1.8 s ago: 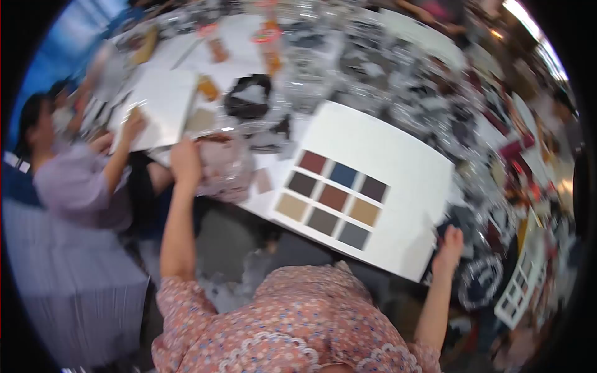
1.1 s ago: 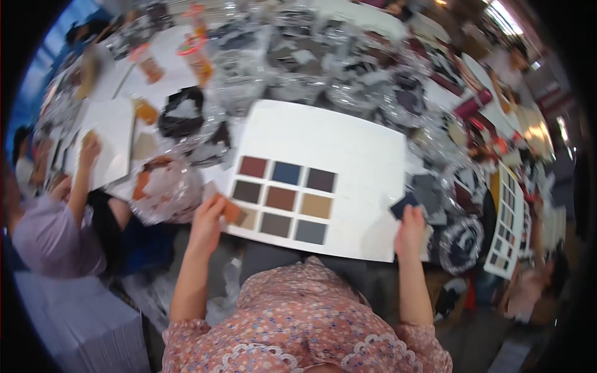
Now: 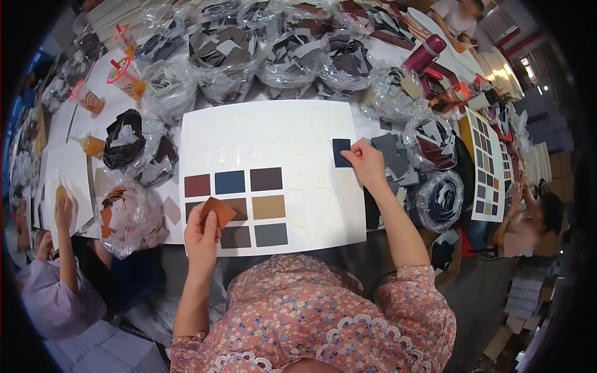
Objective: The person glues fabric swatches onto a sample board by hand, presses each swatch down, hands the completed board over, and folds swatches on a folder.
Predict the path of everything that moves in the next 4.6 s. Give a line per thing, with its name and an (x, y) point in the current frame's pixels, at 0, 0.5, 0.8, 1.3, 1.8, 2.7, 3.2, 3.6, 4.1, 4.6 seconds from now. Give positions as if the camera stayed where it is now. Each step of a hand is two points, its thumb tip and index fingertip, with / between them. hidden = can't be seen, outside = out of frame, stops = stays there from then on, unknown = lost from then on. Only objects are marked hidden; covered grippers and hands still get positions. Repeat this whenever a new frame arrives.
orange fabric swatch: (218, 213) (243, 203) (274, 177) (297, 154) stops
maroon fabric swatch: hidden hidden hidden hidden hidden hidden (446, 132) (426, 124) (425, 134) (424, 138)
left hand: (212, 213)/(214, 202) (239, 203)/(242, 200) (269, 179)/(262, 184) (293, 156)/(285, 162) (293, 154)/(284, 159) (290, 159)/(290, 153) unknown
right hand: (343, 154)/(353, 154) (350, 155)/(353, 151) (349, 174)/(342, 168) (347, 186)/(340, 181) (306, 184)/(306, 167) (438, 127)/(439, 127) (448, 132)/(458, 126) (431, 131)/(437, 122) (430, 139)/(432, 139) (430, 144)/(432, 143)

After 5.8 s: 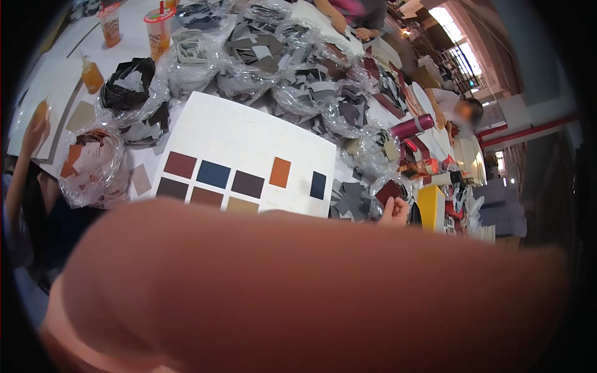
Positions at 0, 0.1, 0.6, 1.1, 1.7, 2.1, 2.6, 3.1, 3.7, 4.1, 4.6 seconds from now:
maroon fabric swatch: (389, 194) (388, 194) (386, 193) (371, 191) (336, 192) (308, 182) (300, 179) stops
dark brown fabric swatch: hidden hidden hidden hidden hidden (130, 62) (179, 162) (211, 196) (263, 206) (272, 205) (271, 206)
left hand: (161, 244)/(328, 246) (198, 251)/(297, 281) (101, 244)/(284, 286) (65, 93)/(70, 82) (133, 84)/(136, 78) (125, 66)/(122, 68) (183, 160)/(180, 146) (212, 190)/(212, 184) (260, 200)/(255, 201) (273, 201)/(266, 204) (274, 201)/(267, 204)
right hand: (392, 199)/(393, 199) (391, 199)/(393, 199) (388, 199)/(390, 198) (374, 195)/(377, 193) (340, 194)/(343, 195) (314, 185)/(318, 188) (307, 183)/(312, 188) (305, 182)/(310, 188) (307, 189)/(308, 180) (318, 225)/(317, 219) (283, 236)/(286, 221)

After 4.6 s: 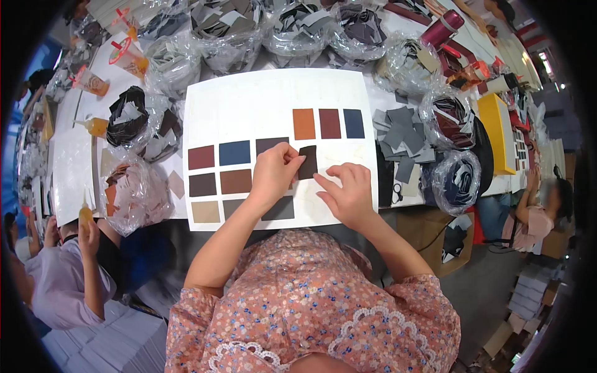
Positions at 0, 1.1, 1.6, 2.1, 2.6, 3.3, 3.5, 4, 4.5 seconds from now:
beige fabric swatch: hidden hidden hidden (401, 139) (366, 158) (359, 159) stops
white fabric swatch: hidden hidden hidden hidden (212, 112) (265, 154) (266, 154) (266, 152) (339, 165)
left hand: (302, 158)/(296, 164) (302, 173)/(302, 158) (294, 172)/(292, 151) (160, 67)/(161, 63) (204, 118)/(206, 112) (261, 157)/(259, 160) (260, 156)/(257, 162) (258, 156)/(259, 163) (334, 163)/(326, 164)
right hand: (324, 194)/(320, 177) (417, 69)/(419, 61) (434, 54)/(437, 53) (406, 138)/(406, 138) (372, 153)/(377, 155) unknown

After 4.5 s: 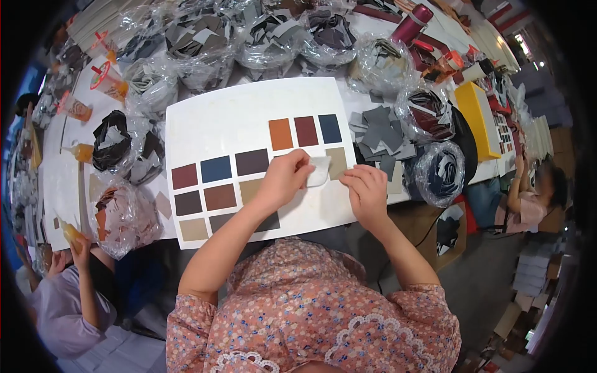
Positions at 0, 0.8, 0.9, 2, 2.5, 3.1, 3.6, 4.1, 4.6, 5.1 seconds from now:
white fabric swatch: (318, 171) (317, 166) (317, 165) (301, 160) stops
dark purple fabric swatch: hidden hidden hidden hidden hidden hidden (329, 35) (351, 71) (364, 151) (361, 153)
gray-brown fabric swatch: hidden hidden hidden hidden hidden hidden hidden hidden (149, 130) (168, 210)
left hand: (312, 170)/(305, 171) (310, 164)/(302, 169) (309, 165)/(302, 169) (261, 177)/(257, 163) (161, 206)/(160, 203) (156, 187)/(156, 183) (171, 75)/(169, 72) (203, 38)/(194, 32) (150, 128)/(150, 122) (166, 209)/(165, 202)
right hand: (354, 186)/(345, 179) (339, 191)/(328, 179) (339, 191)/(328, 179) (358, 161)/(353, 149) (267, 232)/(240, 234) (331, 20)/(335, 25) (334, 35)/(342, 36) (362, 77)/(366, 71) (368, 148)/(367, 142) (362, 151)/(362, 148)

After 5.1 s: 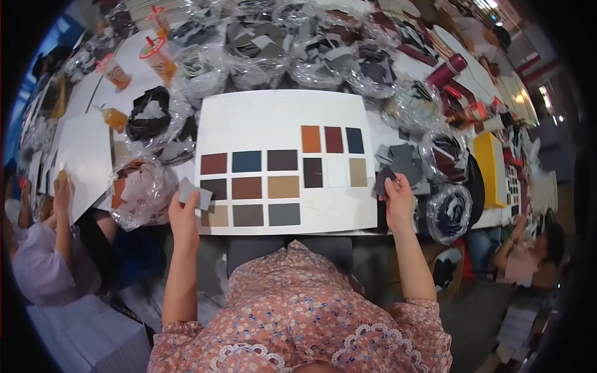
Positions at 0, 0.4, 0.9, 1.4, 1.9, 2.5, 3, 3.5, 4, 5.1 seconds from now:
dark purple fabric swatch: (385, 182) (367, 210) (361, 207) stops
gray-brown fabric swatch: (195, 195) (236, 210) (275, 207) (285, 202) (303, 209) (315, 209) (314, 208) (315, 208) (315, 203) (313, 201)
slate gray fabric swatch: hidden hidden hidden hidden hidden hidden hidden hidden (361, 196) (339, 207)
left hand: (194, 194)/(193, 187) (244, 208)/(237, 211) (275, 210)/(275, 202) (283, 199)/(283, 201) (298, 204)/(295, 206) (314, 206)/(306, 209) (313, 205)/(306, 207) (313, 211)/(306, 201) (310, 230)/(319, 216) (317, 230)/(331, 220)
right hand: (386, 179)/(386, 177) (372, 206)/(377, 207) (365, 204)/(372, 204) (364, 203)/(372, 204) (367, 226)/(360, 215) (337, 238)/(331, 223) (337, 234)/(328, 220) (400, 170)/(409, 157) (368, 188)/(372, 184) (344, 195)/(348, 194)

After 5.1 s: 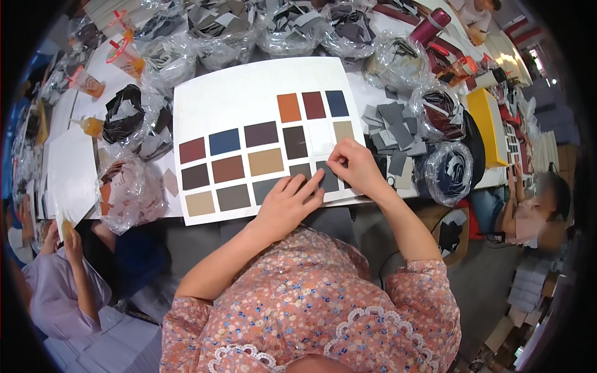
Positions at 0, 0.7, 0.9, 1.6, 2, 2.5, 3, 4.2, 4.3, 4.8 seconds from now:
white sample board: (268, 137) (268, 135) (266, 132) (524, 125) (505, 143) (496, 132) stops
navy fabric swatch: (337, 104) (337, 104) (337, 104) (543, 190) (515, 186) hidden hidden hidden hidden hidden
orange fabric swatch: (289, 107) (289, 107) (289, 107) (550, 154) (519, 161) hidden hidden hidden hidden hidden
maroon fabric swatch: (313, 104) (313, 104) (313, 104) (545, 171) (515, 172) hidden hidden hidden hidden hidden
dark brown fabric swatch: (295, 143) (295, 143) (295, 143) (535, 153) (511, 155) hidden hidden hidden hidden hidden
beige fabric swatch: (343, 131) (343, 131) (343, 131) (526, 190) hidden hidden hidden hidden hidden hidden
white fabric swatch: (320, 139) (320, 139) (320, 139) (530, 171) (508, 166) hidden hidden hidden hidden hidden
dark purple fabric swatch: (352, 173) (352, 173) (352, 173) (509, 194) hidden hidden hidden hidden hidden hidden
gray-brown fabric swatch: (300, 173) (300, 173) (300, 173) (514, 150) (499, 145) hidden hidden hidden hidden hidden
slate gray fabric swatch: (327, 176) (327, 177) (327, 177) (512, 173) (499, 160) hidden hidden hidden hidden hidden
navy fabric swatch: hidden hidden hidden hidden hidden hidden (344, 112) (312, 104) (305, 111) (295, 121)
left hand: (306, 203)/(320, 191) (302, 204)/(320, 193) (307, 220)/(316, 196) (307, 204)/(310, 185) (293, 201)/(297, 183) (237, 206)/(229, 189) (97, 187)/(95, 187) (258, 108)/(260, 102) (258, 109)/(260, 103) (271, 111)/(274, 109)
right hand: (331, 162)/(335, 160) (363, 146)/(369, 135) (367, 143)/(366, 142) (519, 201)/(518, 194) (487, 165)/(488, 166) (464, 158)/(465, 158) (342, 107)/(342, 101) (319, 103)/(313, 103) (310, 109)/(304, 107) (298, 115)/(296, 115)

